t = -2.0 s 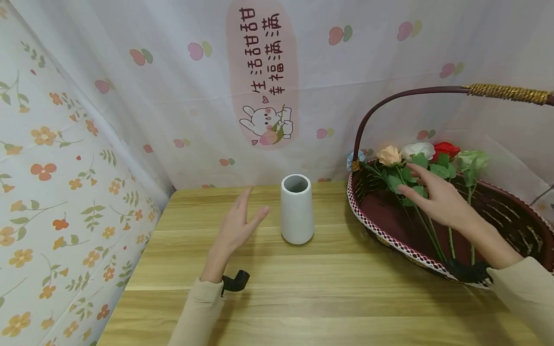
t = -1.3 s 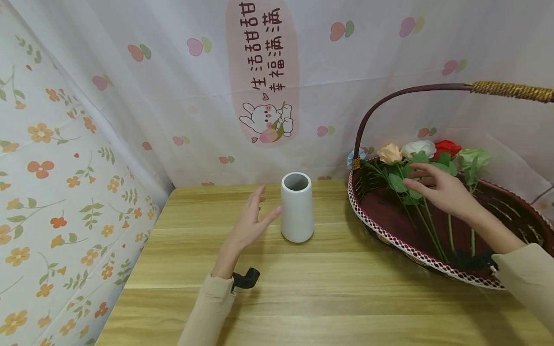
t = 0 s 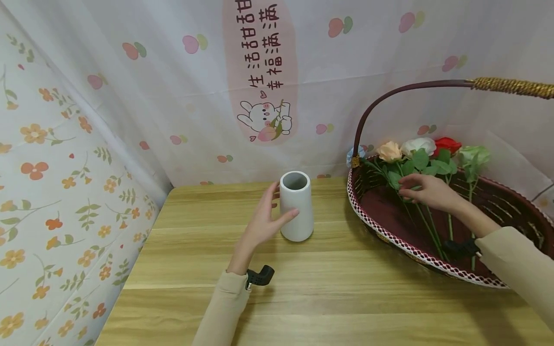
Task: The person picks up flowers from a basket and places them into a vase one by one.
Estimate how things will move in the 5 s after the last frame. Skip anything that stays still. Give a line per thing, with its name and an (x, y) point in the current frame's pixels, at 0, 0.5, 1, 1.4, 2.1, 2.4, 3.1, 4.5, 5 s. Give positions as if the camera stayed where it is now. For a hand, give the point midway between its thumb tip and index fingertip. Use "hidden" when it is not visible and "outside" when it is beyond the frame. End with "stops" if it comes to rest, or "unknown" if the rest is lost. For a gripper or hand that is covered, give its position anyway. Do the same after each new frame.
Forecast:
blue carnation: (380, 171) (380, 171) (381, 178) (383, 172) (399, 160) (411, 149) (444, 136) (393, 157) (374, 135)
right hand: (403, 187) (399, 191) (393, 192) (395, 188) (407, 172) (418, 163) (440, 148) (392, 179) (374, 157)

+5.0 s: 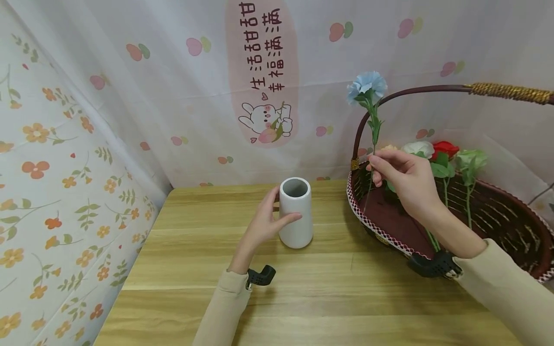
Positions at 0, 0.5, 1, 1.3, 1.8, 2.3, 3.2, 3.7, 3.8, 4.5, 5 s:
blue carnation: (375, 137) (358, 104) (329, 74) (309, 63) (287, 77) (277, 102) (275, 132) (266, 147) (266, 148) (268, 153) (266, 156)
right hand: (375, 159) (357, 125) (328, 97) (310, 87) (291, 101) (285, 124) (282, 153) (279, 166) (279, 168) (279, 171) (279, 174)

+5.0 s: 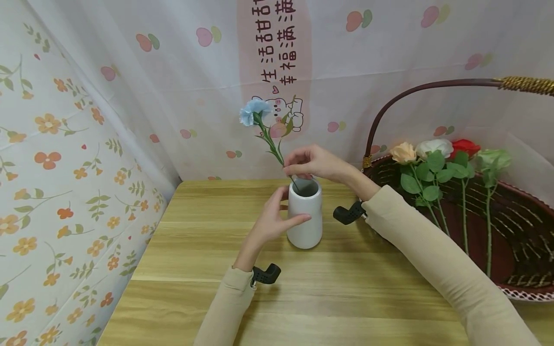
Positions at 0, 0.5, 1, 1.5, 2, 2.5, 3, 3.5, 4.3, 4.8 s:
right hand: (288, 171) (289, 172) (292, 177) (294, 175) (296, 170) (307, 164) (325, 163) (355, 157) (397, 158) (419, 164)

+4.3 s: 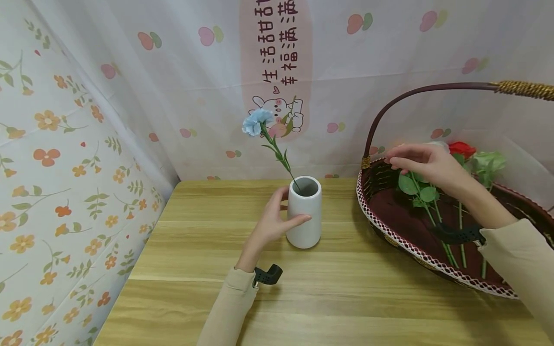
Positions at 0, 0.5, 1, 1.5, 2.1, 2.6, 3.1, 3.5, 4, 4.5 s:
peach rose: (417, 189) (417, 189) (417, 189) (417, 189) (417, 189) (417, 189) (419, 190) (419, 187) (420, 182) (428, 169)
right hand: (396, 159) (417, 165) (427, 177) (434, 188) (435, 201) (435, 208) (431, 211) (431, 207) (433, 199) (436, 186)

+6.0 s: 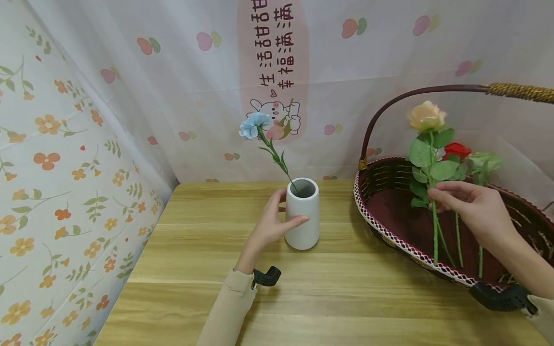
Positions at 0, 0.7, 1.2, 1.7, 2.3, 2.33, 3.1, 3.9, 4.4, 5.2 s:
peach rose: (431, 169) (417, 176) (403, 174) (381, 156) (364, 127) (363, 124) (337, 102) (316, 102) (310, 112) (305, 121)
right hand: (435, 193) (425, 205) (411, 204) (391, 187) (369, 159) (368, 157) (337, 131) (316, 128) (311, 137) (307, 143)

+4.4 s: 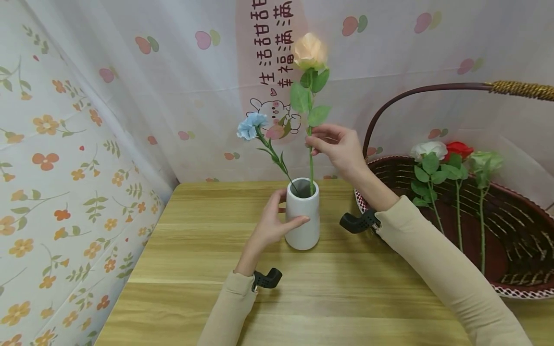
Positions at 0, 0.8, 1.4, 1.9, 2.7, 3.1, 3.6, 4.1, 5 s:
peach rose: (310, 111) (305, 120) (305, 130) (306, 135) (305, 146) (304, 152) (304, 157) stops
right hand: (311, 136) (307, 143) (307, 152) (308, 155) (308, 166) (306, 171) (305, 177) (307, 180) (315, 174)

